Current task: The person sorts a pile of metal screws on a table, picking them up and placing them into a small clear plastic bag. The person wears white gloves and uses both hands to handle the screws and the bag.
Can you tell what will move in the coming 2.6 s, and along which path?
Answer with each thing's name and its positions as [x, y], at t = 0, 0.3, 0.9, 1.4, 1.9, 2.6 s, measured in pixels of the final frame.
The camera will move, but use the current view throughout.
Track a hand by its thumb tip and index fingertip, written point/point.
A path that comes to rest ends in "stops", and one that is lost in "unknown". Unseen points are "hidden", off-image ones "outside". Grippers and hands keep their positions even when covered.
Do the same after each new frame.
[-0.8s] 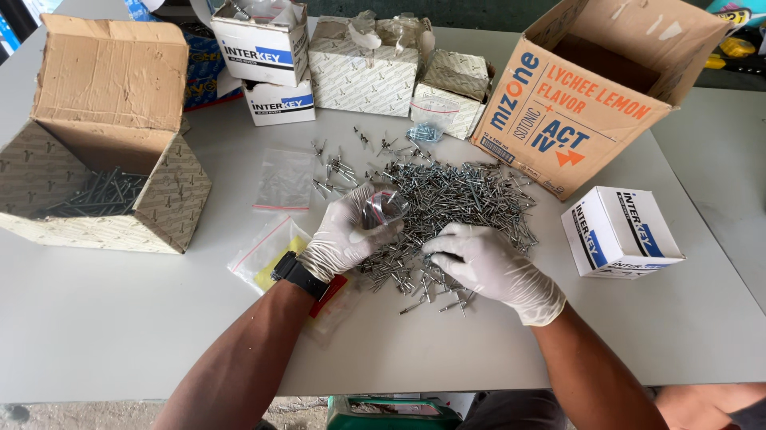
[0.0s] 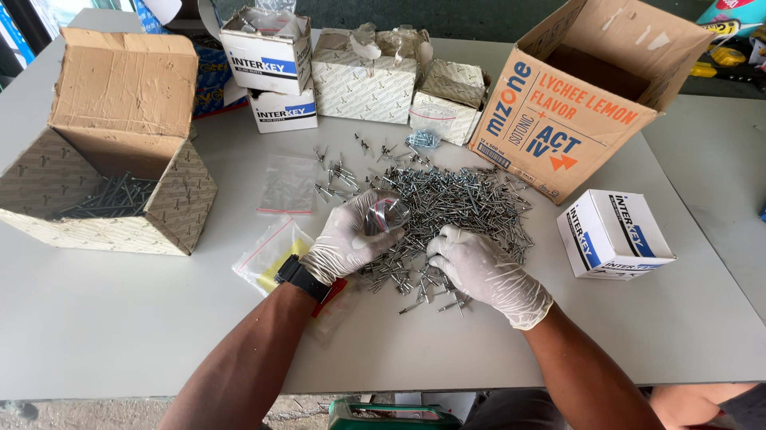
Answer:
small clear plastic bag of screws: [384, 215] [398, 228] [400, 226] [393, 221] stops
right hand: [433, 259]/[430, 254] [432, 224]/[426, 216] [434, 228]/[432, 220] [432, 259]/[432, 254] [426, 259]/[421, 256] [425, 265]/[425, 261]

